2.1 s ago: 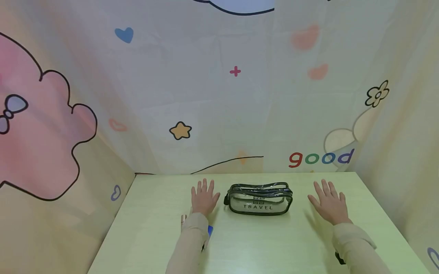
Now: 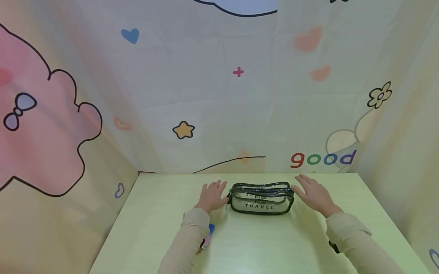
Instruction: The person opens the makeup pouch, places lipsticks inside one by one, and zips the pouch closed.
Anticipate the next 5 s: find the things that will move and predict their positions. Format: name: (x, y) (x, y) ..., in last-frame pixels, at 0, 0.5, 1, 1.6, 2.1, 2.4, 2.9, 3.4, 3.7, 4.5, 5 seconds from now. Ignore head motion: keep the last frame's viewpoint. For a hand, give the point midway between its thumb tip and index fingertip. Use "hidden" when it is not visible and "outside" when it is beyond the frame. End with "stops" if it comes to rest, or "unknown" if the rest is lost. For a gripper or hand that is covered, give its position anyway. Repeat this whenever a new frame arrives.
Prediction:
left hand: (229, 186) (231, 187) (232, 189) (233, 190) (233, 190) (234, 191) (236, 191) (237, 194) (238, 194) (241, 195) (243, 194)
right hand: (292, 179) (285, 181) (281, 185) (281, 185) (282, 185) (283, 186) (285, 186) (286, 186) (287, 186) (288, 186) (284, 184)

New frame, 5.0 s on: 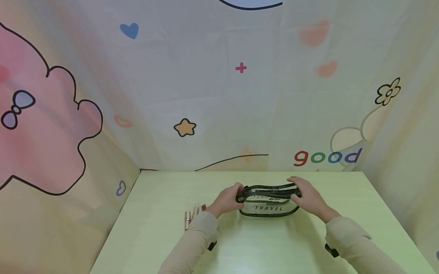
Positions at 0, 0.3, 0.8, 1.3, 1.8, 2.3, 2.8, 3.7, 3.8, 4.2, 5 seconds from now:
clear TRAVEL makeup pouch with black trim: (270, 200) (270, 200) (271, 200) (273, 200) (274, 200) (275, 200) (277, 200) (278, 200) (278, 199) (279, 200) (281, 201)
left hand: (245, 193) (247, 193) (249, 192) (249, 192) (251, 192) (253, 191) (252, 195) (254, 194) (254, 194) (256, 194) (259, 196)
right hand: (287, 183) (282, 183) (273, 185) (269, 188) (269, 191) (274, 191) (277, 191) (272, 186) (271, 186) (266, 187) (259, 192)

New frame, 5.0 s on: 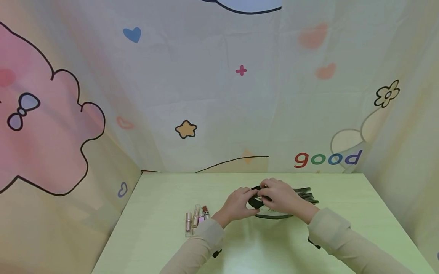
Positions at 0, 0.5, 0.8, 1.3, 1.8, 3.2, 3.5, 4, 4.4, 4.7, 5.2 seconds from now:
left hand: (259, 197) (260, 197) (259, 197) (259, 197) (258, 198) (254, 197) (252, 198) (250, 198) stops

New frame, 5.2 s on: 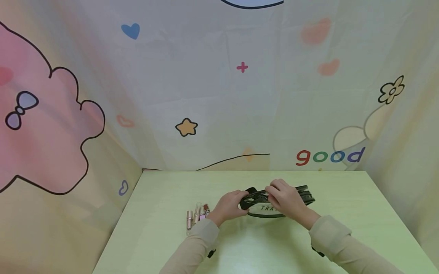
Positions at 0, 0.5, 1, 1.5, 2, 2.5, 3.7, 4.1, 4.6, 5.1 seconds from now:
right hand: (265, 188) (264, 187) (263, 187) (265, 189) (267, 189) (268, 190) (264, 191) (266, 191) (267, 192) (275, 193)

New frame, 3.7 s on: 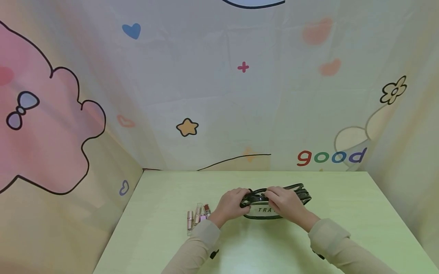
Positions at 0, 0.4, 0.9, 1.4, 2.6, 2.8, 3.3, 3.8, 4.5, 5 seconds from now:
left hand: (250, 195) (251, 195) (251, 196) (245, 197) (241, 194) (240, 195) (242, 193) (250, 189) stops
right hand: (265, 192) (267, 191) (268, 192) (276, 194) (272, 193) stops

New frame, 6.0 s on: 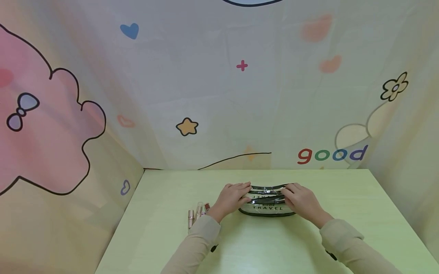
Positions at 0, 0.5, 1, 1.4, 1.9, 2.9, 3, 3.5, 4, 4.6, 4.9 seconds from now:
right hand: (282, 191) (287, 189) (291, 190) (295, 189) (300, 189) (303, 189) (304, 189) (305, 191) (305, 194) (303, 197) (301, 199)

